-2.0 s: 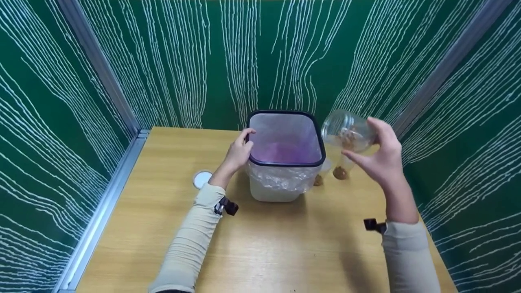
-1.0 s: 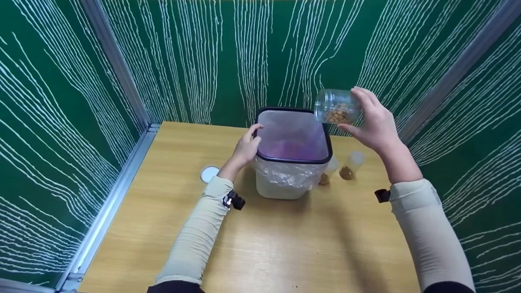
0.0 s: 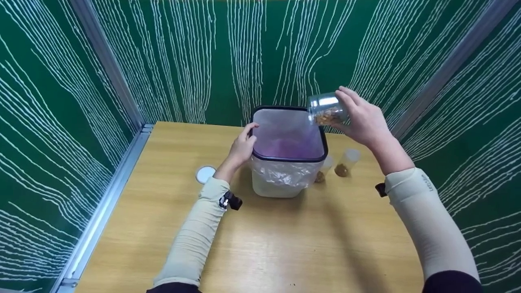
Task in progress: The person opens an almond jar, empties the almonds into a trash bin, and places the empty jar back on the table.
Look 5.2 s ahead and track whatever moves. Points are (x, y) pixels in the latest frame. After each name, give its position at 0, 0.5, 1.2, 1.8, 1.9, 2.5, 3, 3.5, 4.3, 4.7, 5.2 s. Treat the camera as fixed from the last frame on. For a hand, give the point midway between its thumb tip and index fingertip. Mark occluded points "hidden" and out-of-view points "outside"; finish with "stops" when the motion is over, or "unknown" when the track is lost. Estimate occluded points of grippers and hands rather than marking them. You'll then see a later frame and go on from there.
wide clear jar: (328, 109) (326, 112) (325, 114) (326, 116) (325, 115) (324, 116) (321, 118) (319, 117) (352, 106) (385, 110) (392, 128)
right hand: (343, 108) (340, 111) (342, 113) (341, 114) (341, 114) (339, 115) (336, 115) (336, 114) (366, 106) (391, 112) (398, 128)

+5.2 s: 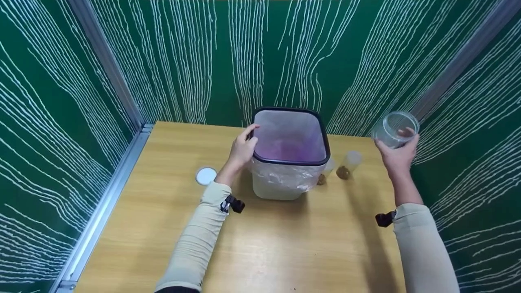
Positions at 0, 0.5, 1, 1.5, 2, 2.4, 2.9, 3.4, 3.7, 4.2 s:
wide clear jar: (396, 131) (395, 151) (389, 163) (381, 172) (376, 177) (371, 180) (368, 182) stops
right hand: (401, 131) (405, 150) (398, 163) (389, 172) (384, 177) (380, 180) (379, 183) (379, 184) (381, 189) (364, 193)

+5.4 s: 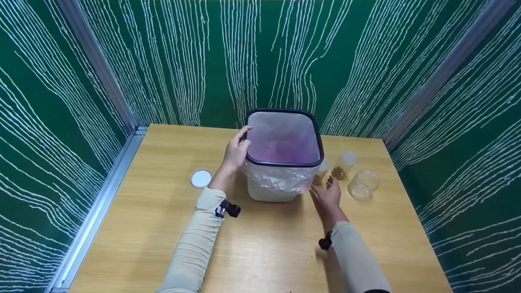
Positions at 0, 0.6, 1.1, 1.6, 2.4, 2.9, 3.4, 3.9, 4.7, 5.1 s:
slim clear almond bottle: (321, 173) (321, 173) (321, 172) (325, 172) (329, 172) (332, 183) (314, 197) (301, 198) (285, 200) (283, 204)
translucent bottle cap: (325, 164) (324, 165) (325, 165) (329, 166) (333, 165) (336, 175) (316, 190) (295, 192) (273, 195) (268, 200)
left hand: (261, 132) (260, 131) (260, 132) (262, 131) (258, 132) (254, 145) (250, 175) (270, 194) (282, 195) (282, 198)
right hand: (331, 180) (325, 179) (324, 177) (327, 175) (332, 177) (333, 188) (324, 201) (312, 202) (302, 203) (302, 204)

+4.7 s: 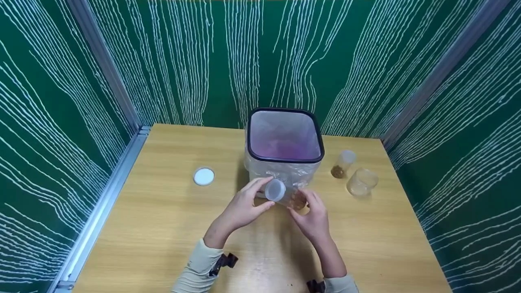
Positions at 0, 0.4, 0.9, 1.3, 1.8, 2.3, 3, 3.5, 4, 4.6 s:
translucent bottle cap: (275, 190) (271, 193) (270, 196) (270, 196) (268, 189) (268, 191) (267, 192) stops

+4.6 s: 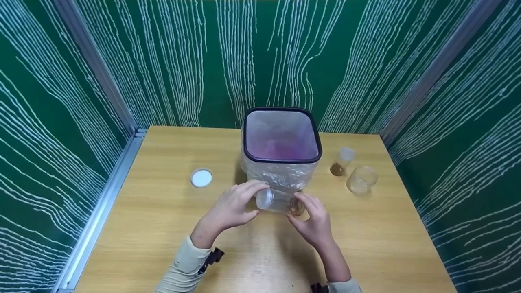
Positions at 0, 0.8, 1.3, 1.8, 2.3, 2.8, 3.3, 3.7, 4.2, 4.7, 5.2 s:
translucent bottle cap: (264, 199) (263, 200) (262, 202) (260, 202) (255, 197) (243, 199) (219, 207) (199, 205) (189, 205) (180, 201) (175, 189)
left hand: (275, 198) (277, 198) (276, 200) (275, 201) (269, 196) (257, 198) (233, 203) (214, 199) (204, 200) (193, 196) (189, 185)
right hand: (302, 203) (301, 205) (299, 204) (298, 205) (300, 205) (301, 204) (302, 208) (304, 208) (304, 211) (300, 212) (300, 213)

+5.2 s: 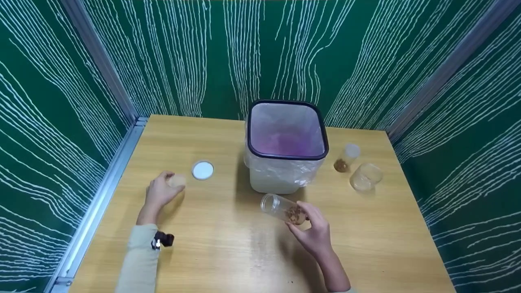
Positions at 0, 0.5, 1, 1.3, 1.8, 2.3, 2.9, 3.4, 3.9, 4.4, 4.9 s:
translucent bottle cap: (176, 181) (173, 168) (178, 166) (180, 166) (183, 170) stops
left hand: (190, 178) (186, 165) (191, 163) (192, 164) (193, 167) (192, 169) (190, 158) (211, 147) (240, 130) (259, 124) (268, 124)

